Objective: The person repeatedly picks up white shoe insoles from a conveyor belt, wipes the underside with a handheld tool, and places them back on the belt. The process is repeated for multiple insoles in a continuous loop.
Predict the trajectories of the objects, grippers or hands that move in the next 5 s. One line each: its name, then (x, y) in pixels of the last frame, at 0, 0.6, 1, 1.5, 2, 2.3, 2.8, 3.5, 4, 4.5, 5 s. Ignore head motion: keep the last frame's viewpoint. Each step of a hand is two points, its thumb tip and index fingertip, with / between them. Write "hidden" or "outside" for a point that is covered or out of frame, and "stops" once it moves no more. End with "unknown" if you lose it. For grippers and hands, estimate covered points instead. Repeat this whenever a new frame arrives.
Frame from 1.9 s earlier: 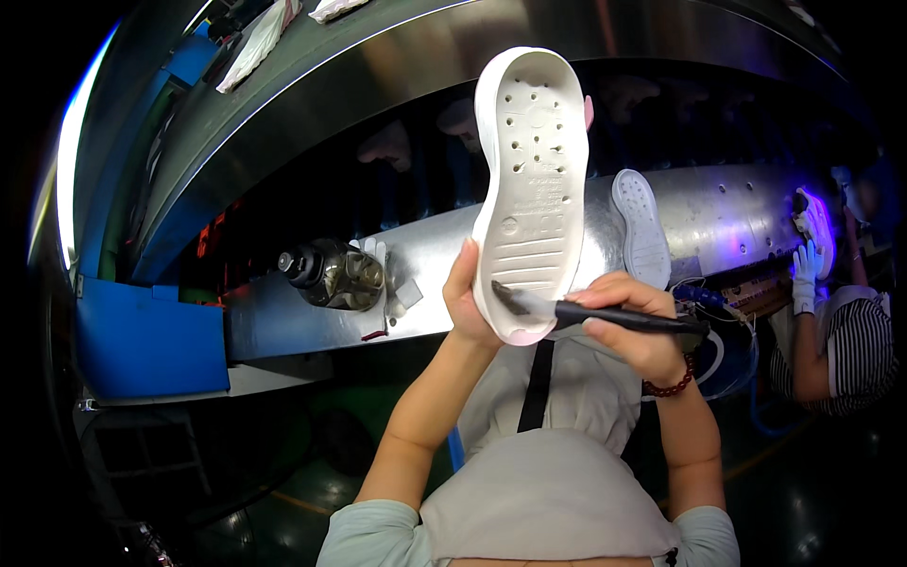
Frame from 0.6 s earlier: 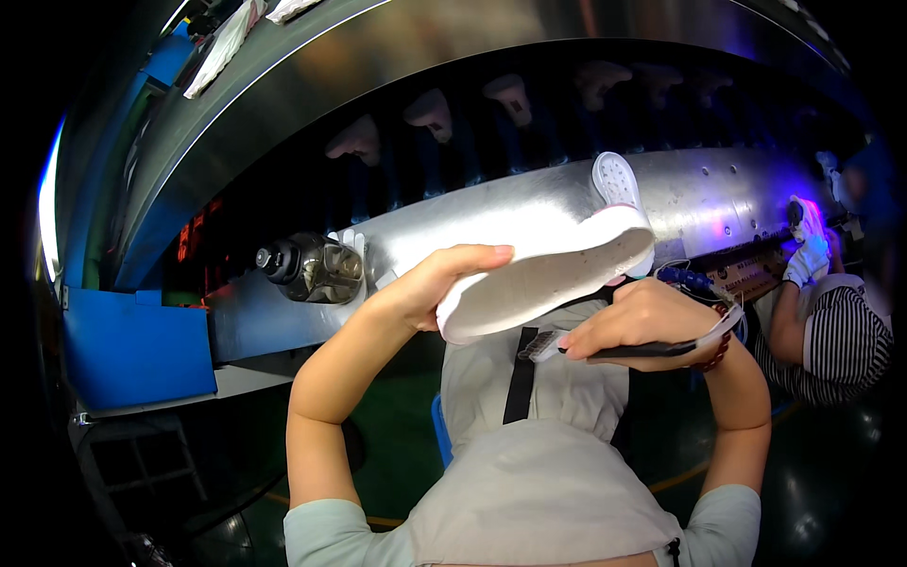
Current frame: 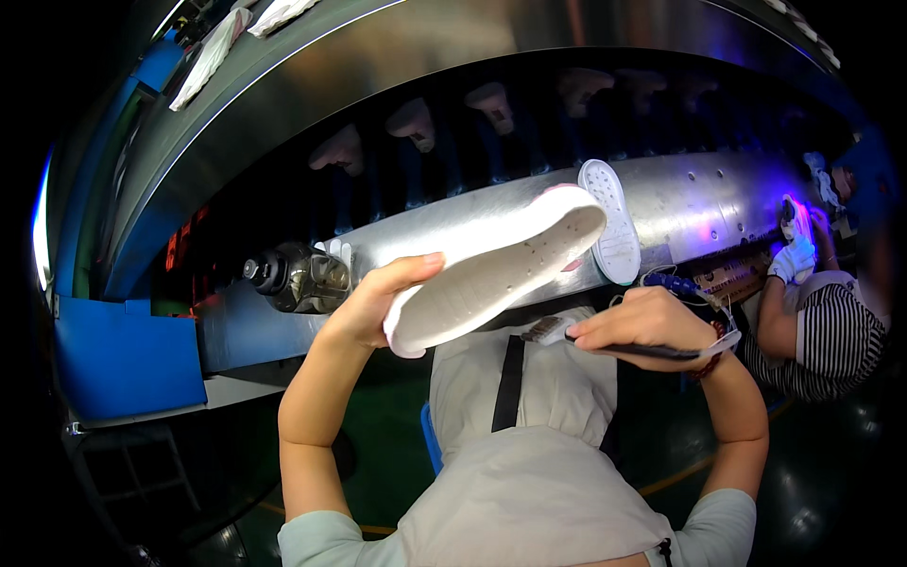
black-handled glue brush: (616, 343) (629, 301) (633, 221) (666, 276) (650, 275) (638, 276) (621, 273) (671, 264) (644, 268) (586, 227) (579, 336)
white and pink shoe sole: (496, 272) (499, 259) (533, 257) (506, 43) outside stops
white and pink shoe sole: hidden hidden outside outside outside outside outside (536, 147) (506, 300) (535, 285) (497, 264)
left hand: (437, 255)/(470, 270) (429, 260)/(471, 269) (483, 257)/(528, 257) (378, 62)/(469, 34) outside outside outside (459, 233)/(543, 173) (447, 277)/(525, 280) (470, 257)/(546, 245) (438, 243)/(496, 221)
right hand: (604, 342)/(589, 334) (615, 317)/(603, 294) (614, 229)/(614, 218) (663, 281)/(664, 268) (651, 275)/(650, 266) (637, 279)/(636, 271) (622, 271)/(622, 264) (670, 268)/(674, 255) (650, 276)/(646, 256) (572, 227)/(571, 217) (561, 338)/(557, 323)

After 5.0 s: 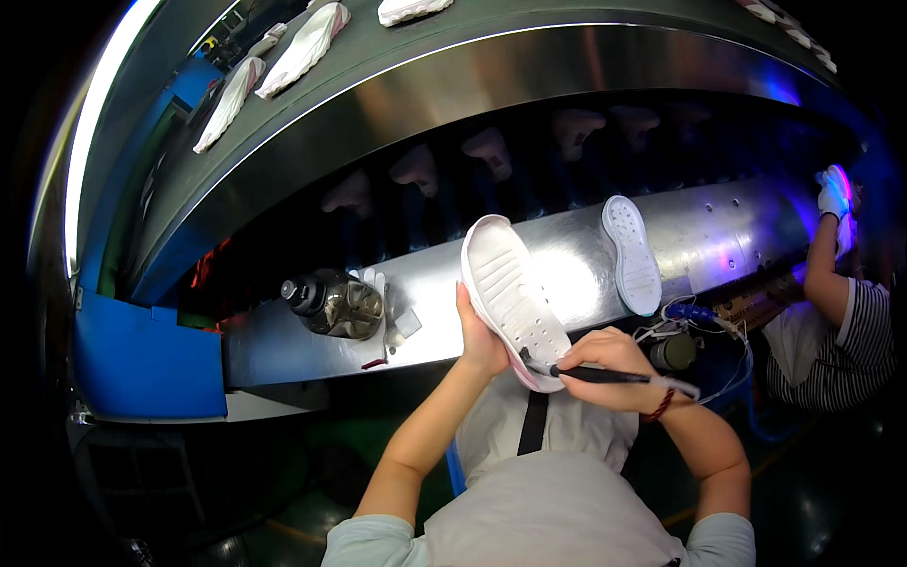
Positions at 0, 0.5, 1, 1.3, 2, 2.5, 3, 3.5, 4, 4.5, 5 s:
black-handled glue brush: (588, 373) (604, 329) (608, 359) (611, 357) (591, 344) (629, 337) (639, 363) (641, 329) (625, 295) (624, 304) (617, 355)
white and pink shoe sole: (514, 303) (538, 319) (501, 280) (482, 262) (501, 224) (551, 226) (580, 316) (551, 307) (548, 303) (540, 294) (503, 253)
left hand: (458, 283)/(514, 263) (470, 284)/(543, 263) (432, 272)/(515, 232) (407, 261)/(493, 209) (445, 263)/(519, 215) (496, 251)/(547, 240) (550, 304)/(572, 295) (501, 285)/(536, 292) (496, 261)/(555, 248) (478, 253)/(547, 231) (428, 228)/(506, 192)
right hand: (571, 374)/(567, 361) (584, 338)/(576, 317) (588, 371)/(579, 356) (605, 371)/(597, 351) (585, 366)/(579, 340) (613, 356)/(599, 335) (623, 379)/(609, 370) (631, 352)/(622, 338) (607, 306)/(604, 290) (605, 331)/(602, 312) (618, 365)/(612, 344)

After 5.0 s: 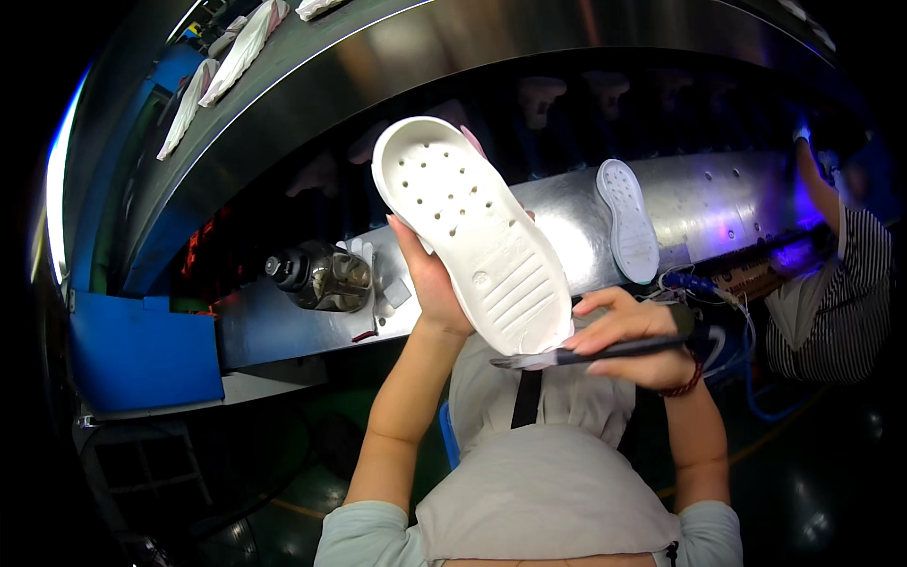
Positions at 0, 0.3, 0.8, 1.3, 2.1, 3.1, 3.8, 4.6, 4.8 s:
black-handled glue brush: (592, 353) (597, 305) (605, 319) (601, 345) (633, 308) (630, 243) (676, 268) (652, 283) (643, 272)
white and pink shoe sole: (475, 237) (535, 189) (541, 189) (576, 246) (541, 282) (556, 245) outside outside outside
left hand: (392, 214)/(477, 170) (430, 237)/(524, 202) (466, 226)/(525, 200) (517, 233)/(554, 247) (499, 251)/(515, 272) (502, 236)/(550, 241) outside outside outside
right hand: (594, 363)/(587, 341) (600, 329)/(598, 300) (600, 332)/(591, 308) (587, 364)/(577, 347) (623, 330)/(613, 320) (624, 250)/(614, 237) (682, 275)/(679, 261) (644, 282)/(642, 269) (640, 274)/(638, 258)

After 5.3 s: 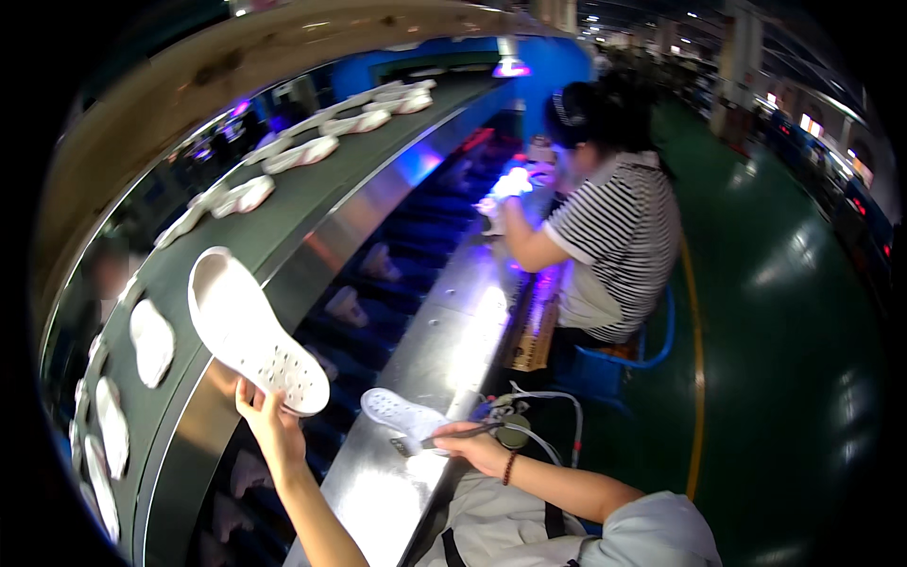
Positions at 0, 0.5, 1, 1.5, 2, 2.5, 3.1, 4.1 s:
black-handled glue brush: (446, 435) (460, 424) (392, 465) (430, 527) (410, 529) (409, 510) (418, 512) (421, 508)
white and pink shoe sole: (255, 333) (377, 506) (392, 517) (361, 524) (383, 527) (333, 526) (290, 528) (361, 487)
left hand: (271, 391)/(249, 375) (335, 513)/(363, 479) (353, 529)/(385, 487) (334, 537)/(353, 498) (339, 533)/(361, 491) (304, 546)/(324, 491) (268, 554)/(281, 489) (348, 509)/(364, 483)
right hand: (437, 443)/(431, 437) (445, 432)/(440, 426) (388, 469)/(382, 464) (427, 536)/(414, 531) (411, 538)/(393, 533) (418, 524)/(397, 522) (429, 516)/(409, 514) (434, 529)/(413, 528)

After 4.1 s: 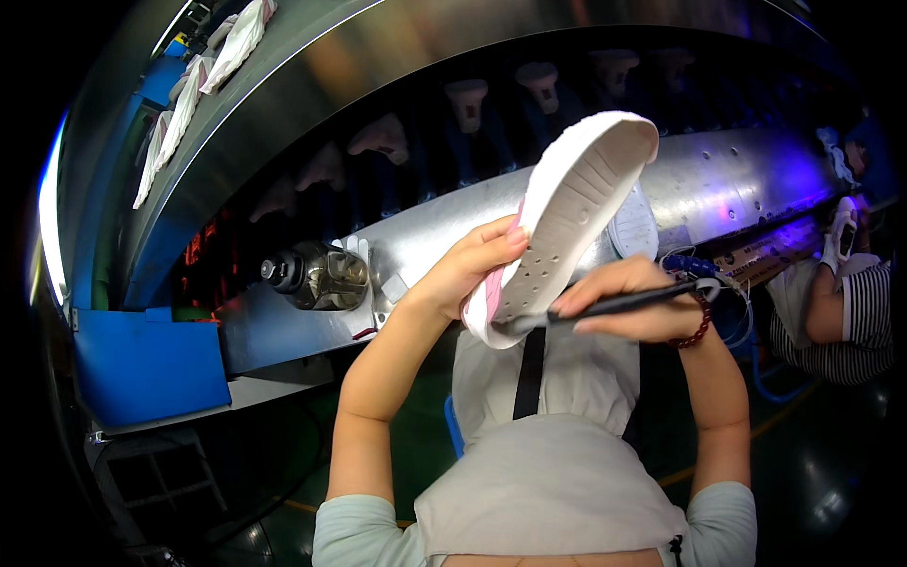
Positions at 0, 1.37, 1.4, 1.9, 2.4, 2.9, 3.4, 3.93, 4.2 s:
black-handled glue brush: (598, 308) (600, 263) (587, 274) (602, 336) (608, 293) (588, 285) (618, 315) (635, 334) (640, 328)
white and pink shoe sole: (563, 230) (526, 267) (530, 264) (504, 254) (489, 216) (526, 180) (583, 245) (568, 282) (550, 284)
left hand: (521, 238)/(547, 225) (463, 215)/(530, 193) (464, 217)/(530, 193) (433, 212)/(521, 185) (401, 196)/(493, 163) (460, 224)/(517, 194) (532, 229)/(567, 244) (545, 249)/(558, 279) (525, 250)/(540, 275)
right hand: (584, 340)/(567, 319) (584, 280)/(579, 260) (580, 286)/(575, 269) (573, 341)/(566, 324) (610, 311)/(599, 289) (585, 315)/(574, 292) (601, 334)/(588, 316) (617, 349)/(604, 342) (629, 331)/(616, 322)

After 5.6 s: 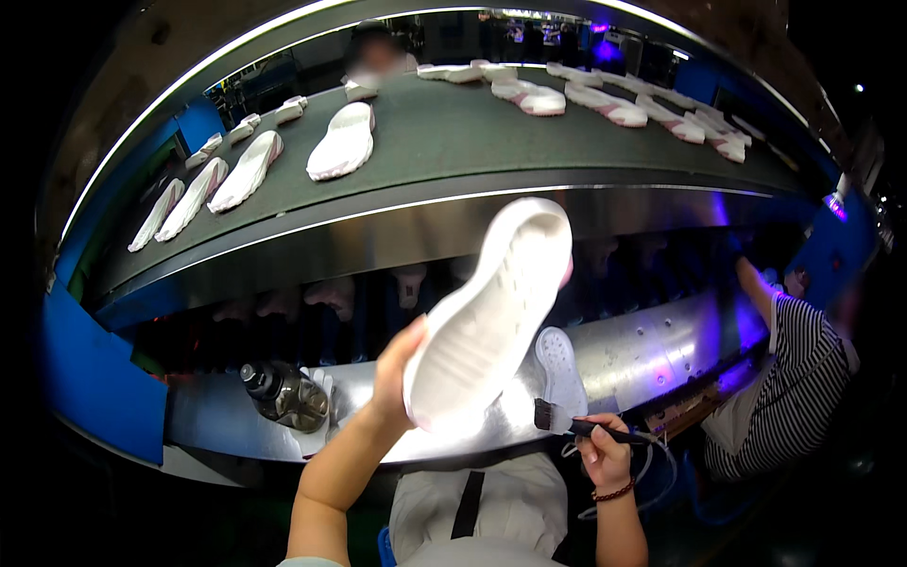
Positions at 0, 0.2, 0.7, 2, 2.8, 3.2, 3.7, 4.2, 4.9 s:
white and pink shoe sole: (489, 315) (447, 112) stops
left hand: (423, 314)/(479, 306) (400, 160)/(479, 147) (480, 432)/(469, 400) (494, 454)/(484, 433) (483, 455)/(479, 433) (486, 451)/(482, 431) (483, 458)/(478, 442) (493, 391)/(494, 371) (545, 115)/(532, 101)

